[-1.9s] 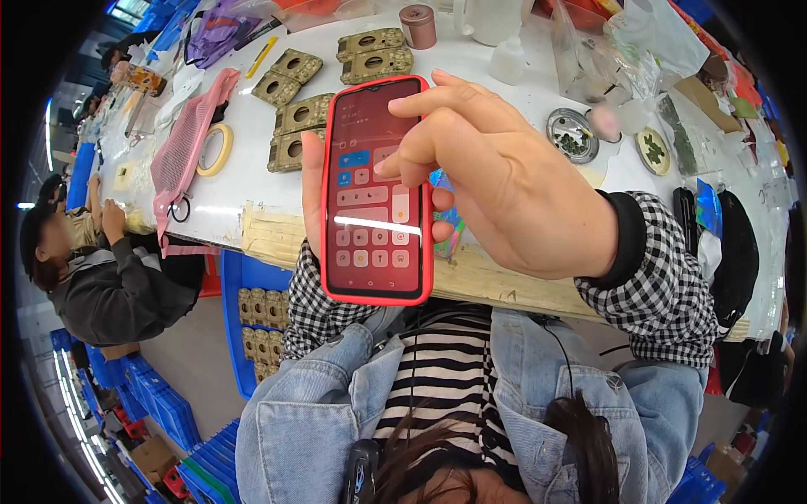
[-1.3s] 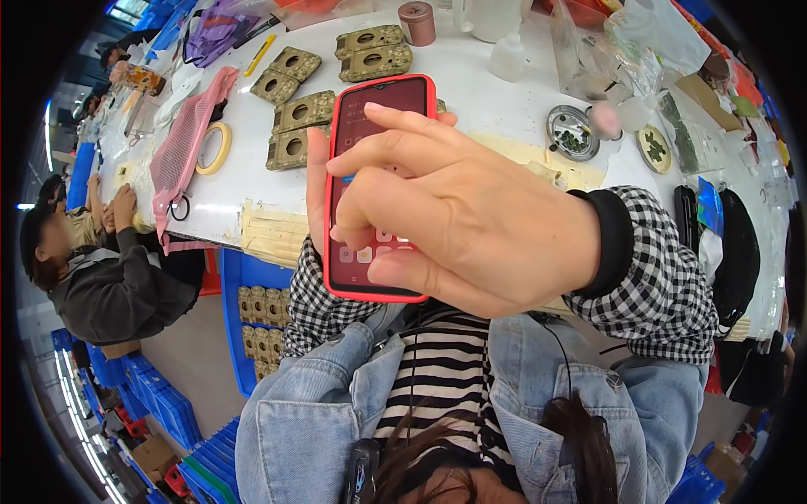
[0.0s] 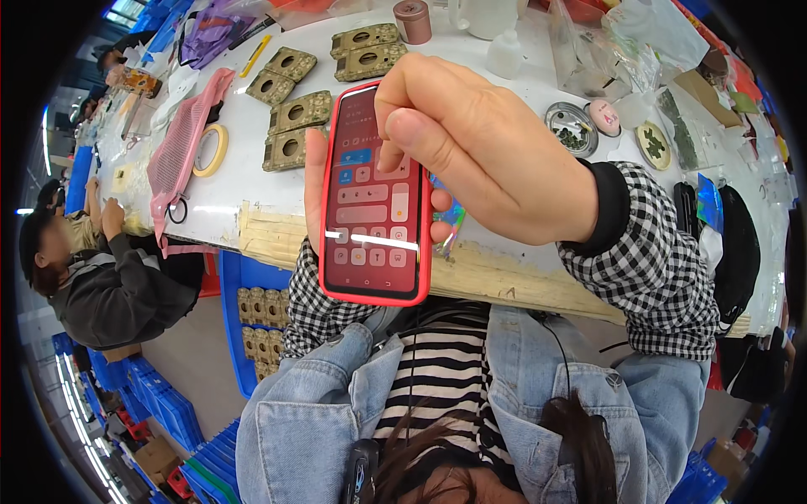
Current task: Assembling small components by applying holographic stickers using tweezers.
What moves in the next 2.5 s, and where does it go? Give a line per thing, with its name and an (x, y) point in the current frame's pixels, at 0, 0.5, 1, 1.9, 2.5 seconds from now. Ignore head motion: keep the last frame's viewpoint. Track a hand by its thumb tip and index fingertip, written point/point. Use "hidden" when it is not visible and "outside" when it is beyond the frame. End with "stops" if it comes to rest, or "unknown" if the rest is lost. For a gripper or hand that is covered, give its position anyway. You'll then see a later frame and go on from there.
smartphone in red case: (373, 193) (369, 190) (370, 185) (356, 180) (331, 175)
left hand: (300, 134)/(408, 110) (300, 136)/(423, 115) (304, 130)/(429, 111) (314, 131)/(419, 103) (310, 162)/(380, 95)
right hand: (400, 117)/(398, 120) (548, 406)/(526, 386) outside (668, 458)/(637, 445) (565, 348)/(551, 332)

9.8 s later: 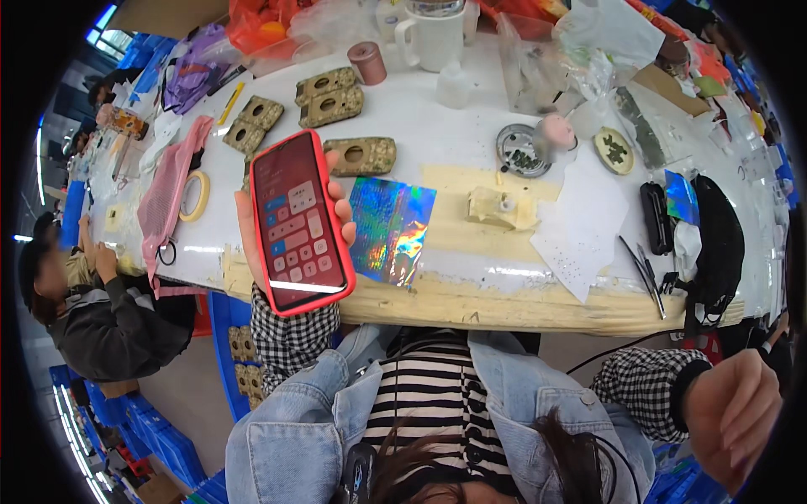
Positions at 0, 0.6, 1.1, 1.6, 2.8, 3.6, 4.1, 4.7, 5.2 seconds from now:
smartphone in red case: (300, 224) (270, 198) (306, 193) (307, 197) (333, 220) (332, 217) (383, 182) outside outside
left hand: (234, 192)/(337, 158) (199, 172)/(285, 125) (230, 157)/(337, 119) (230, 161)/(336, 125) (262, 168)/(372, 138) (252, 171)/(351, 133) (314, 227)/(385, 136) (231, 222)/(239, 185) (248, 208)/(255, 189)

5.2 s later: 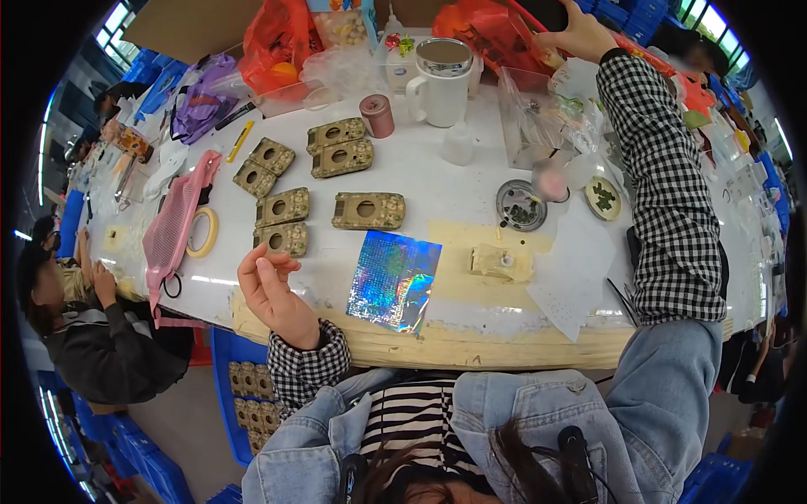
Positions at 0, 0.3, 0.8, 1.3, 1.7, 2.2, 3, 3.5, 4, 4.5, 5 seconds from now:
smartphone in red case: (540, 13) (564, 22) (570, 56) (521, 85) (532, 94) stops
black tweezers: (620, 296) (620, 296) (620, 296) (620, 296) (620, 296) (620, 296) (620, 301) (648, 289) (646, 324) (643, 327) (676, 433)
left hand: (258, 263)/(263, 245) (262, 263)/(269, 246) (268, 258)/(278, 246) (267, 260)/(279, 252) (294, 267)/(300, 247) outside outside (332, 291)/(319, 270) (378, 277)/(340, 269) (352, 264)/(342, 261) (332, 268)/(337, 263)
right hand: (538, 41)/outside (569, 48)/(593, 13) (594, 95)/(580, 45) (553, 115)/(522, 68) (576, 88)/(568, 38) (668, 356)/(685, 309) (623, 302)/(629, 292) (649, 293)/(654, 286) (651, 315)/(652, 313) (651, 328)/(645, 318) (706, 436)/(696, 412)

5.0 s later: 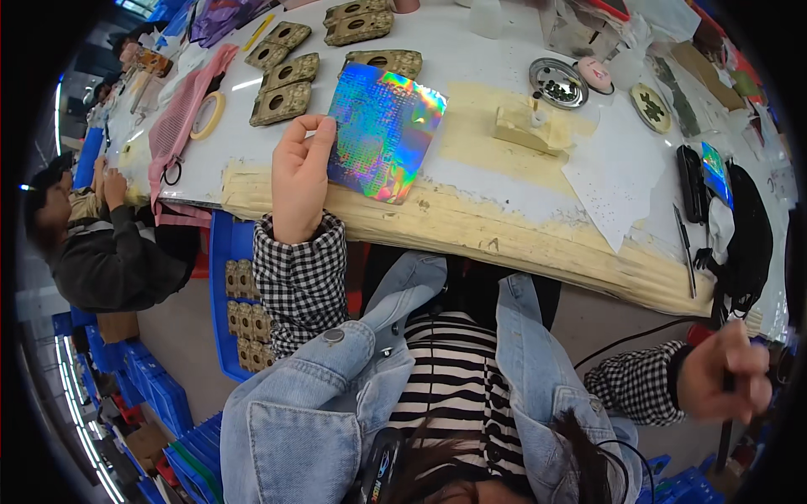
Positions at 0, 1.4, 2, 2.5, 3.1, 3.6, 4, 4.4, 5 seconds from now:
holographic sticker sheet: (383, 132) (570, 205) (623, 197) (607, 172) (605, 167) (610, 166) (604, 163) (598, 161) (594, 168)
black tweezers: (728, 409) (677, 279) (696, 273) (653, 280) (629, 293) (629, 295) stops
left hand: (326, 121)/(335, 121) (508, 169)/(518, 170) (610, 239)/(612, 210) (597, 217)/(597, 190) (590, 213)/(592, 189) (595, 215)/(596, 186) (595, 212)/(590, 177) stops
right hand: (750, 428)/(752, 385) (656, 251)/(668, 249) (665, 227)/(691, 237) (615, 276)/(655, 239) (602, 254)/(618, 229) stops

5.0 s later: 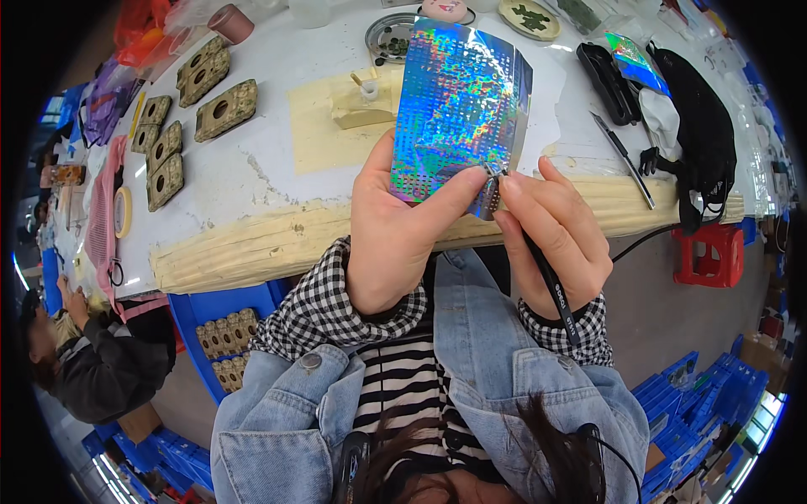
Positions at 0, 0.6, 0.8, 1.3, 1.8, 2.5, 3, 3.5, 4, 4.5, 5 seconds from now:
holographic sticker sheet: (460, 116) (459, 117) (458, 116) (454, 114) hidden hidden (421, 109) (417, 110) (434, 114) stops
black tweezers: (542, 262) (529, 267) (527, 267) (528, 267) (529, 267) (583, 200) (584, 187) (584, 187) (617, 237) (534, 252) (535, 245)
right hand: (498, 209)/(502, 181) (484, 221)/(489, 191) (483, 224)/(484, 195) (483, 223)/(484, 193) (479, 225)/(484, 193) (541, 181)/(540, 152) (542, 170)/(535, 158) (541, 172)/(548, 166) (569, 213)/(581, 155) (476, 214)/(481, 173) (474, 208)/(481, 169)

